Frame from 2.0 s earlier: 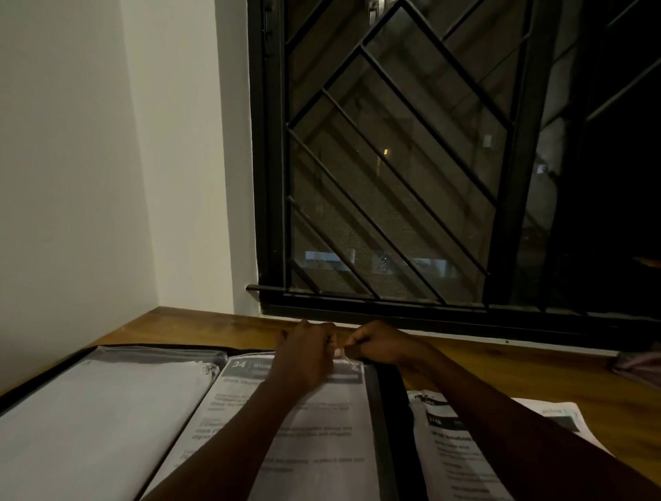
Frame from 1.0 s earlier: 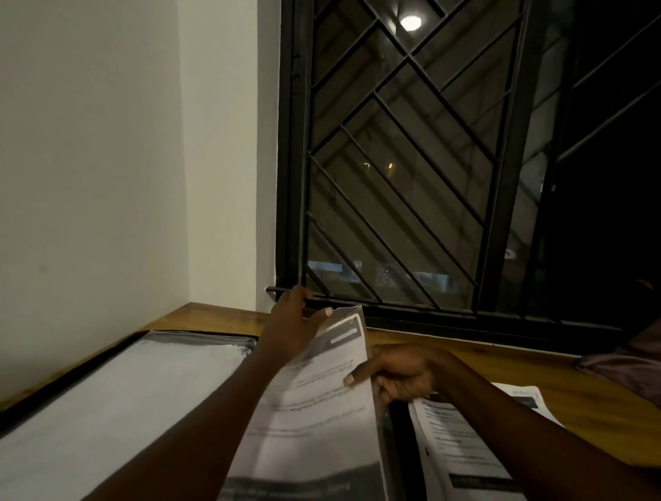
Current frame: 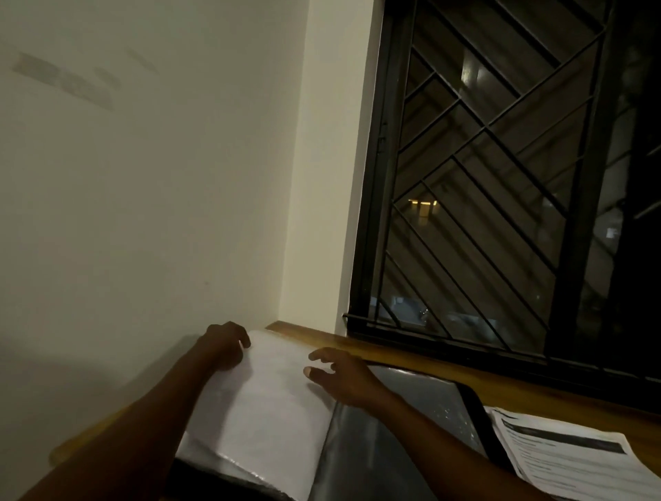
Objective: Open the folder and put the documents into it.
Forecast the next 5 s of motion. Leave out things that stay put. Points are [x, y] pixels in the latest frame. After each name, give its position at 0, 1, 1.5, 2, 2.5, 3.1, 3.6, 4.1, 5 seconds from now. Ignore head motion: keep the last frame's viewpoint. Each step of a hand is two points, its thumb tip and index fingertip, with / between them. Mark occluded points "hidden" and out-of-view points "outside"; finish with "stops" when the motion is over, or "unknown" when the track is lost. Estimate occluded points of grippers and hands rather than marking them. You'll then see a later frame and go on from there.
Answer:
black zip folder with clear sleeves: [330, 434] [337, 432] [430, 407] stops
stack of printed documents with black bars: [573, 460] [573, 460] outside outside outside outside outside outside outside
printed document with grey header: [271, 408] [266, 395] stops
left hand: [228, 353]/[248, 347] [359, 385]/[351, 363] [526, 421]/[502, 395] [540, 427]/[501, 401] [543, 395]/[525, 379] [570, 295]/[561, 281] [574, 347]/[561, 323] [574, 347]/[564, 334] [543, 360]/[544, 349]
right hand: [303, 368]/[307, 357] [384, 384]/[380, 370] [610, 442]/[605, 422] [600, 432]/[608, 429] [635, 343]/[629, 348] outside/[650, 298] [653, 345]/[642, 331] outside [615, 344]/[608, 334]

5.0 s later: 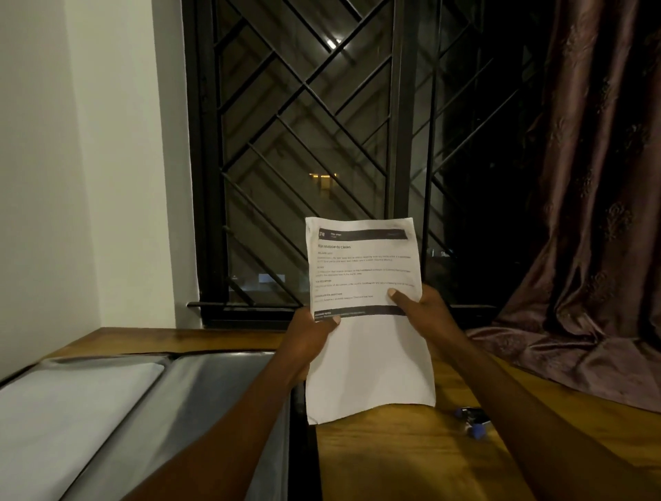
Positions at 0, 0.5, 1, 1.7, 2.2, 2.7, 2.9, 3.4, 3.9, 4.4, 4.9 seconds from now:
black zip folder with clear sleeves: [134, 418] [134, 418] [139, 403] [135, 400] [131, 395] [136, 393] [168, 403] [176, 402] [139, 396] [144, 390] [139, 392]
stack of printed documents with black bars: [369, 315] [310, 302] [302, 302] [293, 293] [253, 269] [251, 299] [249, 305] [242, 321] [237, 328] [231, 349] [228, 377]
left hand: [339, 315]/[340, 303] [240, 283]/[259, 295] [248, 359]/[248, 349] [253, 355]/[264, 347] [250, 349]/[259, 349] [244, 343]/[243, 349] [233, 347]/[217, 358] [231, 344]/[221, 352] [268, 349]/[261, 350] stops
right hand: [392, 288]/[393, 278] [339, 316]/[338, 316] [308, 321]/[312, 328] [322, 310]/[320, 309] [284, 278]/[291, 274] [283, 297]/[284, 291] [285, 303]/[286, 298] [263, 315]/[264, 312] [279, 318]/[279, 314] [267, 322]/[268, 315] [271, 343]/[262, 333]

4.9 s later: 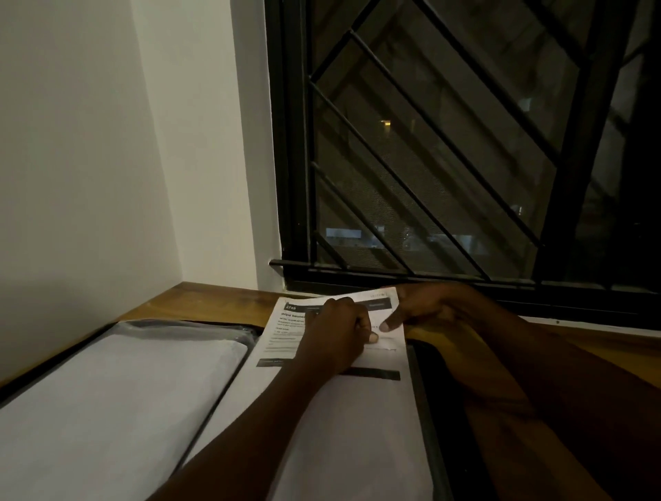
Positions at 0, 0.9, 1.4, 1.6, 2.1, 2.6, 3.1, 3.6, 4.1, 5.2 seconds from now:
black zip folder with clear sleeves: [215, 408] [213, 416] [209, 423] [201, 438] outside outside [187, 492] outside [193, 498] outside
stack of printed documents with black bars: [336, 382] [336, 426] [333, 431] [332, 436] [320, 473] [77, 447] [62, 476] [75, 480] [66, 473] hidden
left hand: [377, 334]/[369, 336] [367, 328]/[367, 329] [370, 324]/[366, 306] [359, 335]/[355, 310] [345, 372]/[333, 369] [19, 280]/[108, 325] outside [60, 394]/[51, 367] outside [503, 181]/[433, 286]
right hand: [382, 327]/[368, 310] [368, 323]/[369, 340] [399, 314]/[397, 319] [400, 339]/[412, 350] [363, 435]/[363, 417] [115, 311]/[129, 371] [74, 410]/[128, 355] [85, 417]/[141, 373] [147, 380]/[175, 365] [436, 274]/[384, 283]

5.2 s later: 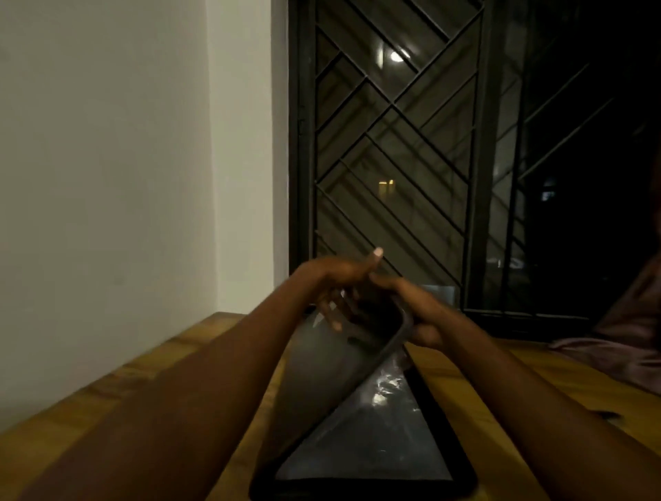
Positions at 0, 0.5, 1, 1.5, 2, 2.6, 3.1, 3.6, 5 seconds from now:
black zip folder with clear sleeves: [346, 398] [354, 408] [306, 389] [311, 391] [309, 395] [302, 383] [300, 380] [300, 379] [318, 399]
left hand: [383, 255]/[372, 291] [417, 375]/[401, 386] [383, 377]/[382, 372] [378, 371]/[381, 372] [371, 363]/[374, 364] [370, 362]/[360, 355] [375, 363]/[374, 351] [388, 369]/[392, 360] [348, 357]/[329, 342]
right hand: [368, 282]/[353, 288] [403, 376]/[397, 374] [373, 344]/[376, 346] [296, 484]/[283, 469] [303, 475]/[303, 471] [324, 444]/[331, 447] [361, 421]/[371, 435] [407, 397]/[405, 406] [390, 377]/[381, 376]

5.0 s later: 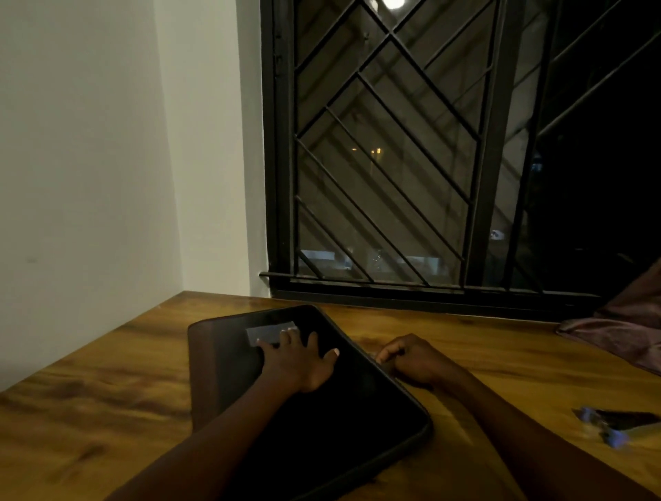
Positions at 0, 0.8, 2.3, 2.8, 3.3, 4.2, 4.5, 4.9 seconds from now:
black zip folder with clear sleeves: [299, 398] [291, 376] [274, 378] [274, 382] [285, 375] [267, 404] [259, 404] [220, 382]
left hand: [336, 347]/[313, 327] [311, 332]/[310, 326] unknown
right hand: [385, 370]/[376, 370] [335, 321]/[326, 322] [248, 307]/[245, 313] [204, 321]/[193, 327] [268, 282]/[275, 268] [294, 377]/[322, 352] [297, 368]/[327, 347] [266, 353]/[298, 335]

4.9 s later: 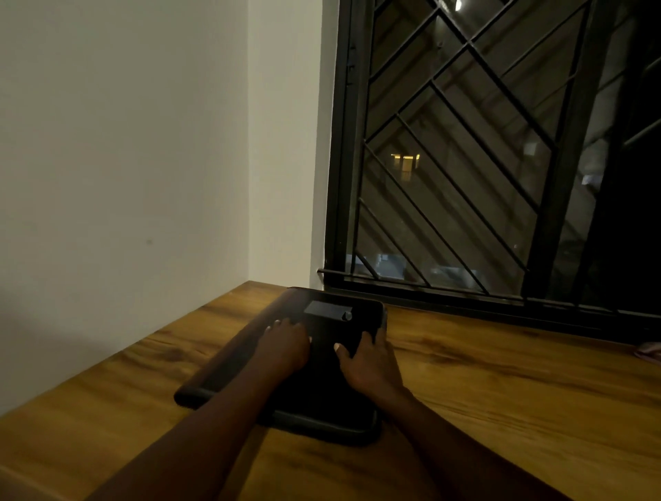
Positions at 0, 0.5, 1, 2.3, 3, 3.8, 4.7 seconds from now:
black zip folder with clear sleeves: [305, 362] [251, 330] [237, 328] [234, 319] stops
small blue and metal stapler: outside outside outside outside [653, 426] [430, 358] [332, 310]
left hand: [311, 341]/[300, 334] [260, 312]/[252, 305] [246, 308]/[240, 301] [474, 325]/[454, 296] outside [404, 373]/[432, 361] [325, 321]/[339, 299]
right hand: [338, 342]/[364, 329] [281, 319]/[310, 307] [268, 315]/[295, 302] [491, 328]/[513, 311] outside/[659, 414] [433, 360]/[425, 362] [332, 311]/[334, 299]

